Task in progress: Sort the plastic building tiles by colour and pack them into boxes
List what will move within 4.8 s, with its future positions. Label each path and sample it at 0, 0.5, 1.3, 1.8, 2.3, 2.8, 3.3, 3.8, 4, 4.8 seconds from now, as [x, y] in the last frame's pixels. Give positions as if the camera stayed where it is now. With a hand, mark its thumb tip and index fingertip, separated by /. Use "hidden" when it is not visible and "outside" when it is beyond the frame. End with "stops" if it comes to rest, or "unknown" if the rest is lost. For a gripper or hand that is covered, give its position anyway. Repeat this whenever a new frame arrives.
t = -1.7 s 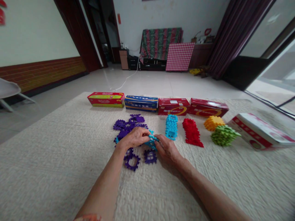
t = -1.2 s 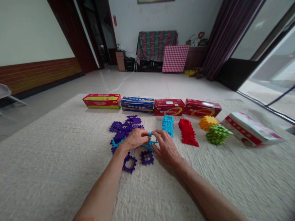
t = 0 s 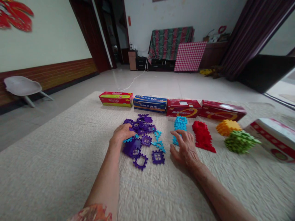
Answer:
light blue square open tile: [129, 139] [129, 139] [131, 134] [132, 133] [136, 136] [162, 142] [180, 156] [178, 158] [182, 150] [180, 144]
light blue round-hole tile: [135, 136] [135, 136] [135, 136] [130, 133] [131, 133] [152, 135] [164, 133] [161, 131] [164, 131] [172, 132]
left hand: [134, 132]/[131, 127] [127, 126]/[127, 121] [125, 131]/[123, 126] [124, 130]/[122, 124] [125, 129]/[125, 125] [145, 135]/[147, 130] [160, 133]/[162, 129] [156, 131]/[157, 127] [160, 131]/[162, 127] [170, 136]/[172, 131]
right hand: [174, 144]/[171, 133] [167, 147]/[163, 139] [135, 134]/[136, 135] [136, 135]/[138, 133] [141, 132]/[139, 131] [171, 143]/[168, 141] [186, 162]/[182, 157] [180, 165]/[179, 155] [184, 155]/[182, 145] [182, 149]/[183, 137]

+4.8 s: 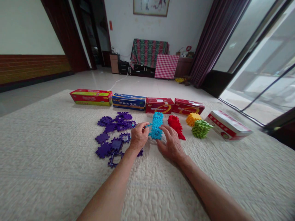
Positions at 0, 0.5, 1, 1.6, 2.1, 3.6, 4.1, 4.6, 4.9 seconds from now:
light blue round-hole tile: [150, 125] [157, 132] [157, 136] [156, 135] [156, 135] hidden hidden hidden hidden
small light blue tile: [137, 130] [137, 130] [137, 130] [138, 129] [140, 125] [155, 139] stops
left hand: [147, 128]/[150, 124] [158, 131]/[158, 125] [132, 122]/[134, 118] [136, 129]/[137, 126] [139, 129]/[141, 127] [139, 124]/[141, 125] [135, 137]/[136, 139] [135, 136]/[136, 136] [134, 132]/[135, 135]
right hand: [159, 140]/[159, 128] [156, 141]/[158, 127] [158, 143]/[156, 130] [157, 141]/[156, 130] [158, 141]/[156, 131] [158, 143]/[153, 136] [156, 143]/[153, 135] [157, 144]/[153, 133] [163, 140]/[160, 129]

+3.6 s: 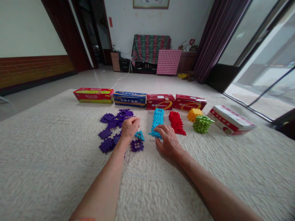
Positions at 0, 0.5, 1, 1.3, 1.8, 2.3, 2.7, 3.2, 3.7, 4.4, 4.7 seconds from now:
light blue triangular tile: [140, 136] [140, 136] [141, 136] [142, 131] [160, 139] [158, 136] [154, 135] [157, 137] stops
left hand: [140, 120]/[142, 121] [136, 133]/[137, 134] [136, 132]/[137, 132] [135, 128]/[136, 131] [155, 135]/[155, 135] [150, 130]/[150, 131] [138, 124]/[140, 126] [139, 123]/[141, 125] [119, 115]/[120, 112] [119, 111]/[120, 112] [118, 109]/[120, 109]
right hand: [158, 138]/[153, 131] [157, 138]/[153, 130] [157, 139]/[153, 129] [163, 135]/[160, 124] [167, 130]/[163, 123] [164, 131]/[161, 125] [157, 142]/[151, 140] [149, 153]/[142, 147] [122, 168]/[127, 140] [119, 149]/[117, 134] [122, 123]/[124, 115]

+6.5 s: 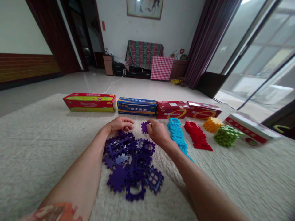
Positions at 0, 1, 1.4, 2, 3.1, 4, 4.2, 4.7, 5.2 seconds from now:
pile of purple tiles: [131, 161] [131, 161] [131, 161] [131, 166] [133, 167] [122, 162] stops
purple frame tile: hidden hidden hidden hidden hidden hidden [138, 147] [151, 142] [147, 127]
left hand: [132, 126]/[133, 125] [132, 127]/[134, 127] [130, 124]/[131, 123] [125, 138]/[130, 136] [124, 138]/[128, 138] [120, 131]/[123, 129] stops
right hand: [148, 126]/[147, 126] [149, 134]/[144, 129] [151, 133]/[144, 128] [145, 151]/[144, 143] [144, 153]/[144, 144] [135, 149]/[134, 141] [141, 147]/[139, 142] [150, 145]/[151, 135] [151, 133]/[145, 125]

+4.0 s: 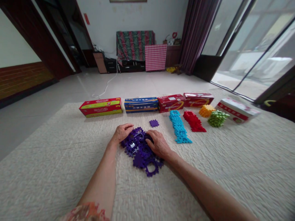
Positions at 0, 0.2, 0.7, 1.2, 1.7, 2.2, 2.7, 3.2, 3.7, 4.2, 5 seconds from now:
purple frame tile: hidden [150, 138] [159, 133] [154, 122] [154, 123] [157, 119] [156, 119] [156, 119] [156, 119] [156, 119] hidden
purple window tile: hidden hidden hidden [151, 140] [151, 140] [151, 140] [150, 138] [150, 139] [150, 137] [155, 132] [156, 119]
right hand: [148, 140]/[146, 134] [153, 137]/[150, 134] [158, 135]/[157, 128] [157, 126]/[151, 120] [158, 127]/[150, 120] [160, 123]/[155, 115] [151, 137]/[150, 137] [152, 141]/[150, 138] [154, 135]/[152, 134] [158, 136]/[154, 130] [158, 124]/[154, 115]

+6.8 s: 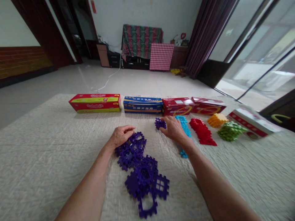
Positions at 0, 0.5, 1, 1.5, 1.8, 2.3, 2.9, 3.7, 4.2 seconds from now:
purple arch-hole tile: [147, 169] [147, 169] [147, 169] [147, 169] [148, 175] [158, 144] [160, 132] [160, 124] [159, 124]
left hand: [134, 132]/[135, 129] [132, 132]/[135, 129] [129, 130]/[133, 127] [127, 129]/[131, 126] [127, 129]/[131, 126] [129, 129]/[131, 126] stops
right hand: [162, 127]/[160, 120] [155, 134]/[151, 130] [142, 149]/[136, 148] [148, 161]/[141, 157] [150, 184]/[140, 175] [161, 144]/[156, 143] [162, 139]/[157, 130] [162, 129]/[155, 118] [162, 129]/[154, 119]

